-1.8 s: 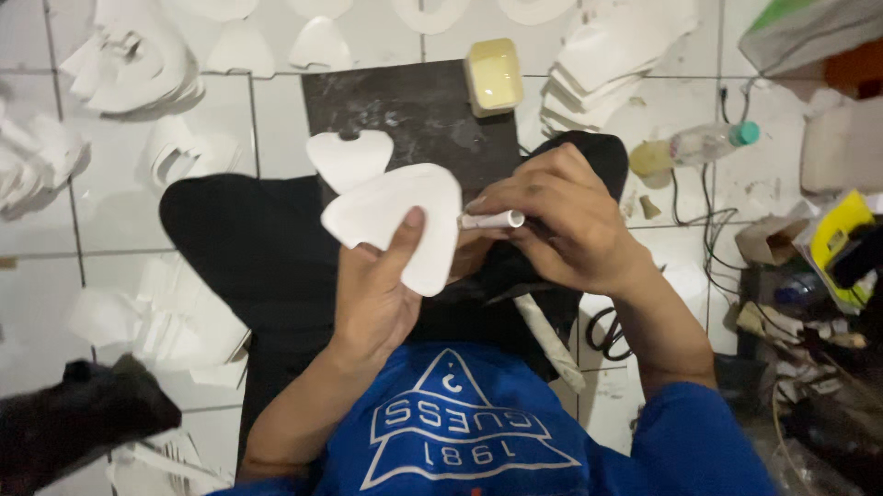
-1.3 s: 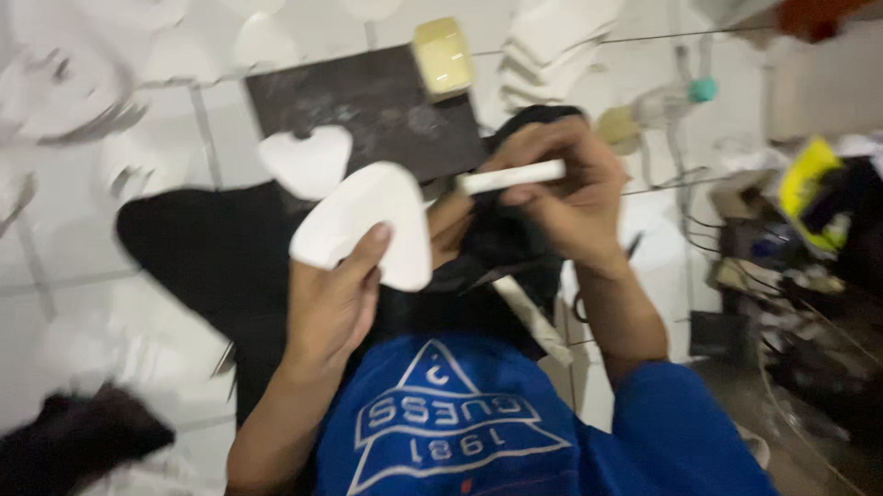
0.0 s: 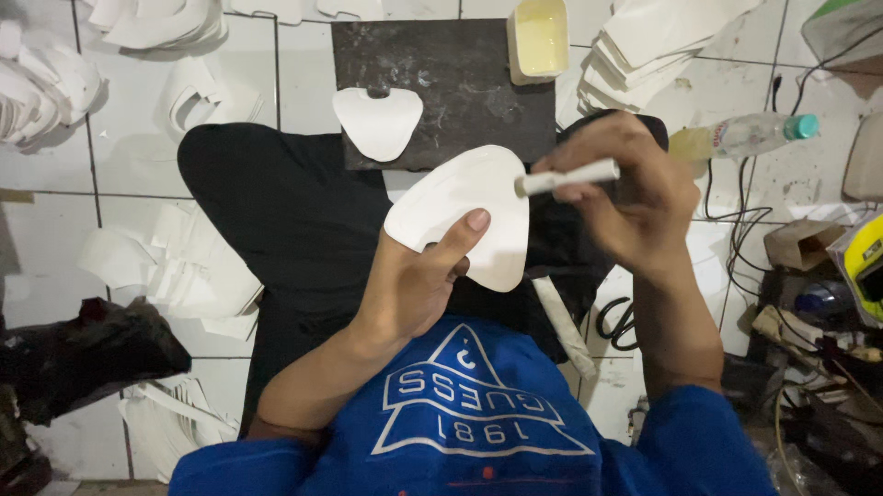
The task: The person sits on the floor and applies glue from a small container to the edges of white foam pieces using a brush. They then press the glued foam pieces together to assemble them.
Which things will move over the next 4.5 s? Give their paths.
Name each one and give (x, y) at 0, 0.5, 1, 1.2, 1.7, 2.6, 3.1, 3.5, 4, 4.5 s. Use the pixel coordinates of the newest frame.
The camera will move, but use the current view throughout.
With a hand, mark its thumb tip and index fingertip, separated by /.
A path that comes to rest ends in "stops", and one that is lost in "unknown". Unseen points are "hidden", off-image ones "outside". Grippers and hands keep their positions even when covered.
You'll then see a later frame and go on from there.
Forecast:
white-handled glue brush: (567, 176) (568, 210) (566, 205) (557, 237) (534, 234) (518, 220) (529, 207) (546, 190) (672, 85) (623, 99)
white notched triangular foam piece: (465, 214) (457, 196) (459, 191) (444, 178) (447, 175) (444, 191) (437, 176) (439, 178) (374, 36) outside
left hand: (478, 212)/(482, 171) (484, 226)/(481, 177) (487, 220)/(474, 162) (475, 209)/(453, 149) (473, 195)/(466, 194) (478, 197)/(457, 186) (464, 192)/(466, 187) (469, 184)/(473, 160) (389, 51)/(376, 38) outside
right hand: (553, 193)/(564, 177) (551, 220)/(564, 202) (560, 220)/(564, 204) (555, 246)/(554, 228) (521, 230)/(523, 224) (507, 216)/(515, 208) (520, 195)/(532, 191) (539, 187)/(549, 179) (660, 80)/(665, 84) (632, 91)/(633, 97)

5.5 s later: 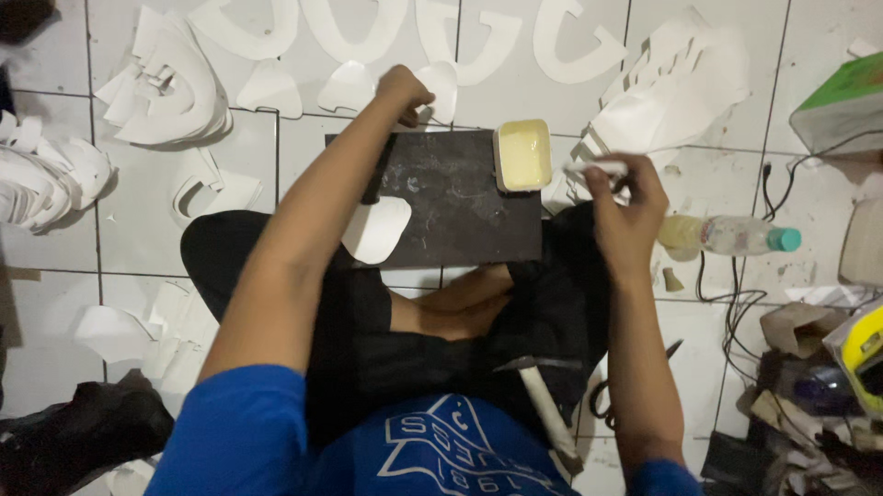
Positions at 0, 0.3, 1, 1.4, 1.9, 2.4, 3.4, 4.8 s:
white-handled glue brush: (596, 168) (540, 138) (541, 184) (541, 188) (594, 205) (526, 353) (533, 376) (497, 386)
white notched triangular foam piece: (378, 229) (378, 229) (370, 221) (361, 218) (372, 285) (414, 368) (416, 373) (403, 347)
left hand: (433, 97)/(416, 99) (384, 108)/(381, 116) (369, 217)/(325, 199) (357, 219)/(342, 220) (384, 286)/(385, 247) (430, 371)/(444, 309) (425, 383)/(448, 316) (393, 346)/(414, 274)
right hand: (595, 164)/(602, 161) (534, 144)/(542, 127) (534, 183)/(549, 174) (536, 188)/(553, 182) (587, 211)/(593, 195) (525, 347)/(515, 321) (528, 372)/(536, 362) (514, 367)/(510, 379)

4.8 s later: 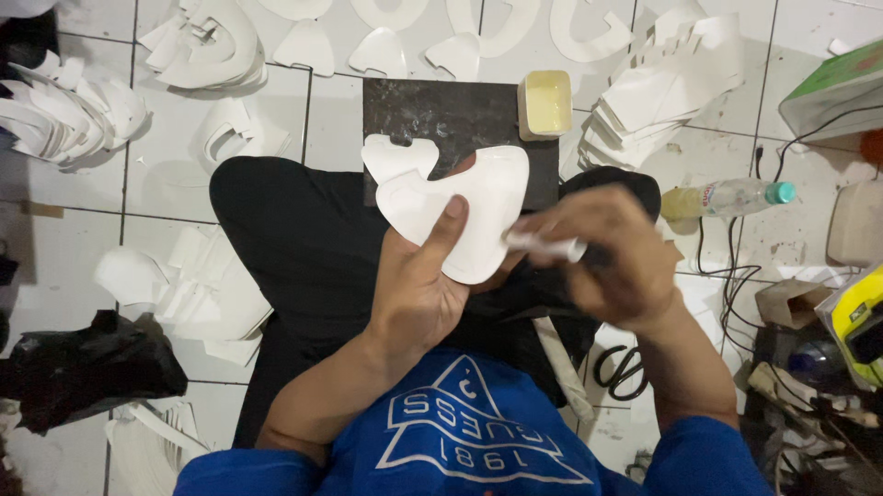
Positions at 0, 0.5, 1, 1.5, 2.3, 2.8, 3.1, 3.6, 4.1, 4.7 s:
white-handled glue brush: (544, 245) (568, 96) (581, 98) (598, 135) (541, 189) (555, 204) (569, 210) (567, 201) (560, 207) (604, 201)
white notched triangular foam piece: (458, 214) (425, 178) (425, 193) (448, 187) (477, 220) (464, 213) (465, 221) (479, 242) (466, 229) (471, 221)
left hand: (454, 202)/(466, 159) (417, 183)/(409, 158) (433, 201)/(429, 188) (467, 190)/(462, 187) (489, 226)/(495, 226) (476, 216)/(490, 198) (477, 220)/(489, 197) (495, 237)/(504, 198) (479, 221)/(480, 186) (476, 236)/(475, 194)
right hand: (558, 233)/(559, 230) (560, 100)/(569, 90) (574, 104)/(582, 91) (589, 146)/(603, 120) (549, 183)/(529, 179) (558, 199)/(542, 191) (566, 200)/(559, 196) (567, 185)/(557, 189) (556, 204)/(552, 198) (596, 215)/(620, 190)

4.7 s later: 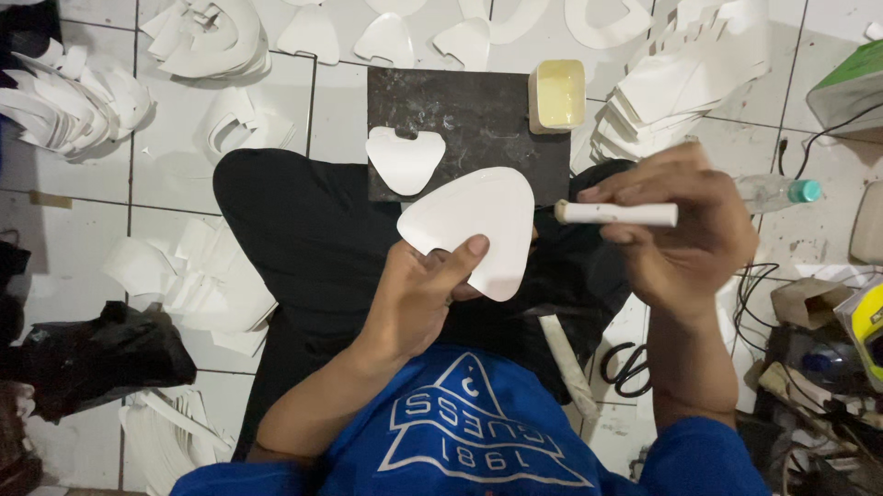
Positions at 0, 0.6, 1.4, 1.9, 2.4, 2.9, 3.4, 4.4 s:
white-handled glue brush: (615, 214) (572, 226) (581, 212) (551, 260) (543, 262) (514, 264) (560, 240) (735, 80)
white notched triangular foam piece: (475, 226) (471, 216) (482, 221) (460, 190) (456, 195) (463, 201) (441, 188) (442, 79)
left hand: (480, 244)/(480, 197) (488, 248)/(478, 191) (497, 252)/(491, 194) (477, 226)/(473, 176) (474, 223)/(459, 184) (475, 222)/(472, 193) (458, 213)/(461, 178) (448, 96)/(437, 70)
right hand: (607, 229)/(633, 201) (562, 235)/(587, 214) (572, 211)/(589, 212) (554, 251)/(552, 255) (547, 253)/(530, 261) (514, 260)/(511, 257) (565, 245)/(562, 237) (742, 78)/(753, 82)

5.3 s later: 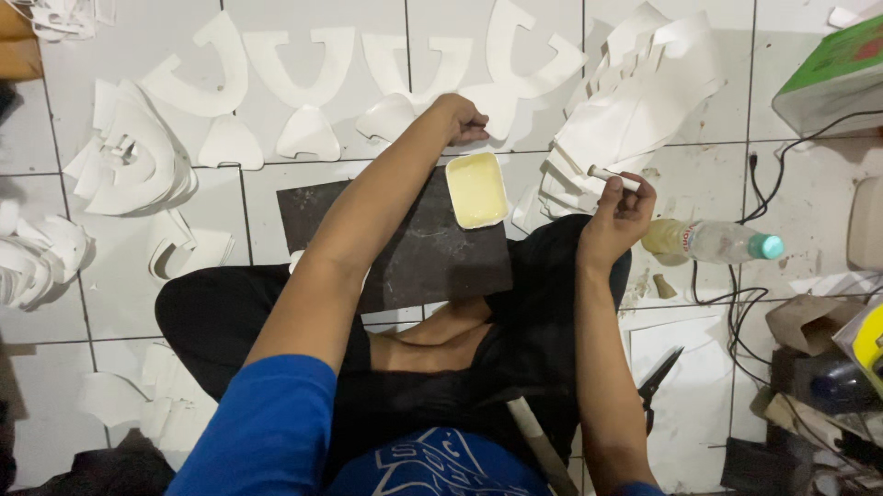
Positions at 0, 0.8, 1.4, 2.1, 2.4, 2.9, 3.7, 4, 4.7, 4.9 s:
white-handled glue brush: (615, 179) (610, 182) (494, 190) (485, 167) (489, 183) (494, 212) (504, 213) (526, 206) (521, 199) (527, 194)
thin stack of white notched foam pieces: (334, 273) (334, 273) (334, 273) (334, 273) (338, 271) (339, 258) (341, 265) (340, 261) (324, 244) (338, 241)
left hand: (488, 119)/(485, 119) (448, 115)/(447, 116) (254, 262)/(282, 276) (330, 258)/(300, 232) (331, 262)/(302, 237) (318, 242)/(312, 239) (342, 250)/(299, 223) (329, 252)/(289, 234) (303, 233)/(293, 227) (329, 231)/(298, 214)
right hand: (621, 180)/(624, 181) (611, 183)/(618, 180) (492, 196)/(493, 187) (479, 178)/(479, 167) (480, 187)/(488, 176) (487, 212)/(496, 205) (500, 211)/(511, 207) (519, 208)/(528, 199) (518, 198)/(531, 192) (524, 197)/(539, 192)

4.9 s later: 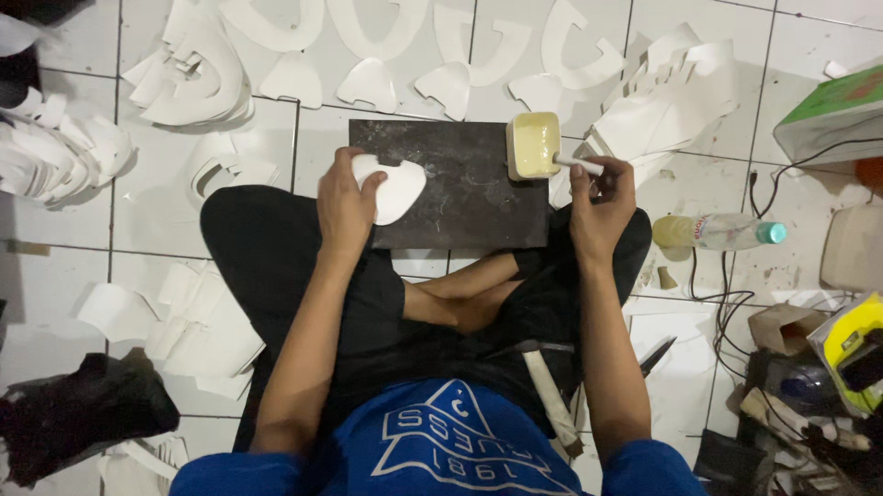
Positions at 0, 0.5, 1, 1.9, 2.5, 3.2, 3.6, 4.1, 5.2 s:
white-handled glue brush: (578, 164) (576, 191) (578, 164) (591, 158) (556, 169) (610, 164) (563, 173) (538, 182) (539, 185)
small yellow glue container: (533, 146) (533, 146) (516, 149) stops
thin stack of white notched foam pieces: (390, 187) (386, 187) (386, 187) (386, 187) (386, 187) (386, 187) (386, 187) (386, 187) (370, 178)
left hand: (384, 176)/(359, 153) (515, 198)/(496, 122) (505, 197)/(499, 116) (510, 197)/(501, 117) (510, 197)/(499, 118) (510, 194)/(503, 119) (515, 196)/(495, 112) (456, 221)/(445, 206) (349, 185)/(322, 168)
right hand: (576, 166)/(589, 164) (573, 188)/(579, 185) (585, 166)/(583, 160) (593, 161)/(593, 153) (557, 174)/(555, 165) (611, 169)/(615, 162) (569, 179)/(574, 174) (531, 193)/(547, 185) (602, 283)/(619, 275)

